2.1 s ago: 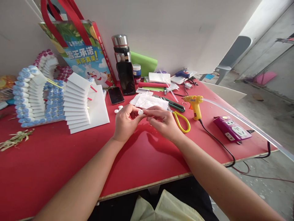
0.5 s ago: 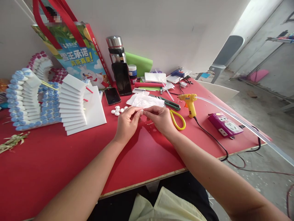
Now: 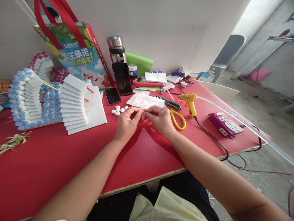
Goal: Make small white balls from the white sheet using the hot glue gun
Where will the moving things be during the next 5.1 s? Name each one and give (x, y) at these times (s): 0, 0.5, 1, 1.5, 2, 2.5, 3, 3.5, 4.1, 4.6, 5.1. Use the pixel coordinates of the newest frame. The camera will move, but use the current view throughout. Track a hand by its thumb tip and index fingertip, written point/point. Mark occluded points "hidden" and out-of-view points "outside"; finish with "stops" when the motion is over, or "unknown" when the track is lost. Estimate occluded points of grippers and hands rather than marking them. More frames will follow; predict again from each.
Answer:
left hand: (143, 111)/(145, 111) (147, 113)/(147, 109) (146, 113)/(146, 111) (144, 110)/(145, 107) (146, 112)/(145, 108) (146, 114)/(145, 113) (145, 112)/(143, 110) (146, 113)/(144, 108) (145, 112)/(145, 108) (142, 111)/(141, 106) (139, 110)/(138, 107)
right hand: (142, 112)/(143, 114) (144, 110)/(144, 112) (145, 110)/(144, 113) (145, 108)/(146, 108) (143, 110)/(145, 111) (143, 111)/(145, 114) (143, 111)/(145, 112) (145, 111)/(146, 114) (147, 109)/(148, 112) (193, 116)/(193, 113) (188, 102)/(188, 102)

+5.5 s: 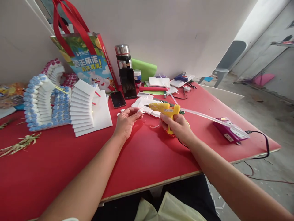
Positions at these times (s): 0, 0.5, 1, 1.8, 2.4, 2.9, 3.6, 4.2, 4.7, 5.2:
small white ball: (141, 110) (143, 111) (144, 112) (144, 111) (144, 111) (144, 111) (144, 111) (144, 111) (146, 113) (147, 113)
yellow hot glue gun: (167, 112) (165, 115) (164, 116) (164, 115) (164, 115) (164, 115) (194, 102) (192, 104) (194, 103) (194, 103)
left hand: (142, 111)/(140, 109) (143, 112)/(140, 110) (144, 112)/(140, 110) (143, 112)/(141, 110) (144, 112)/(141, 110) (144, 112)/(141, 110) (144, 112)/(142, 108) (145, 113)/(144, 110) stops
right hand: (162, 113)/(164, 123) (159, 117)/(165, 130) (158, 118)/(165, 131) (158, 118)/(165, 131) (158, 118)/(165, 131) (158, 119)/(165, 132) (187, 103)/(190, 109) (189, 115)/(195, 111) (161, 113)/(157, 108) (151, 115)/(151, 113)

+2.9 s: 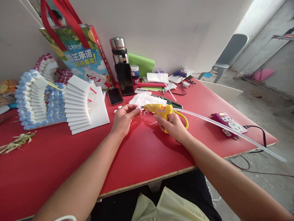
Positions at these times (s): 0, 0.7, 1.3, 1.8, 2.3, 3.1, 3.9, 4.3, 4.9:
small white ball: (141, 108) (141, 107) (141, 108) (143, 110) (143, 110) (144, 113) (145, 115) stops
yellow hot glue gun: (161, 112) (193, 98) stops
left hand: (140, 109)/(138, 107) (141, 108)/(139, 105) (142, 109)/(141, 107) (143, 110)/(142, 109) (144, 111)/(142, 109) (145, 113)/(144, 111) (148, 117)/(144, 114) (148, 117)/(145, 114) (150, 118)/(145, 114)
right hand: (155, 115)/(163, 128) (185, 99)/(188, 105) (187, 111)/(193, 107) (158, 110)/(154, 104) (148, 112)/(148, 110) (148, 115)/(146, 115) (148, 117)/(147, 116) stops

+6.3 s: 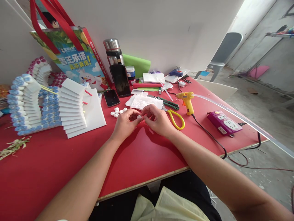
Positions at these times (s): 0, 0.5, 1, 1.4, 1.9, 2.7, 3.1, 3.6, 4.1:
small white ball: (140, 117) (139, 117) (137, 115) (136, 114) (138, 114) (141, 116) (142, 113) (137, 111) (136, 110)
red and yellow scissors: (169, 114) (169, 114) (169, 114) (169, 114) (169, 114) (169, 114) (169, 114) (164, 113) (175, 107)
left hand: (145, 118)/(141, 116) (144, 117)/(140, 117) (141, 115)/(137, 115) (141, 115)/(137, 114) (143, 115)/(138, 113) (146, 118)/(144, 112) (145, 115)/(143, 112) (136, 111)/(136, 108) (134, 111)/(135, 107)
right hand: (147, 118)/(143, 115) (146, 119)/(142, 116) (144, 112)/(150, 115) (147, 110)/(149, 113) (147, 111)/(148, 112) (142, 116)/(142, 118) (145, 113)/(146, 113) (167, 119)/(169, 116) (169, 116)/(172, 107)

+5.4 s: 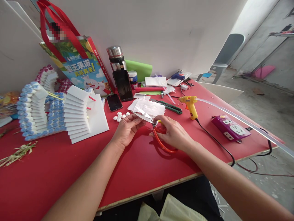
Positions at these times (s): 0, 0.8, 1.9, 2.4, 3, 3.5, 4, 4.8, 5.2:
red and yellow scissors: (156, 123) (156, 124) (158, 121) (156, 122) (157, 122) (164, 117) (158, 122) (158, 122) (162, 118)
right hand: (152, 133)/(155, 122) (153, 132)/(155, 122) (154, 131)/(158, 118) (152, 132)/(155, 121) (154, 131)/(156, 122) (160, 123)/(163, 115) (153, 132)/(157, 120) (156, 129)/(157, 122) (158, 126)/(161, 116)

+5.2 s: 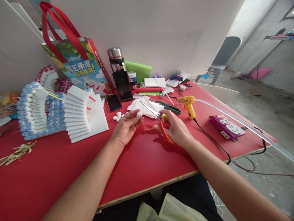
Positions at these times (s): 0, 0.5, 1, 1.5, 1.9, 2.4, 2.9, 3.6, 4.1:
red and yellow scissors: (160, 117) (157, 121) (156, 122) (158, 121) (162, 118) (161, 118) (156, 122) stops
right hand: (157, 126)/(160, 116) (152, 131)/(156, 120) (152, 130)/(155, 120) (156, 126)/(158, 120) (160, 122)/(162, 116) (158, 124)/(161, 116) (153, 130)/(156, 119) (151, 131)/(153, 121) (153, 130)/(154, 122)

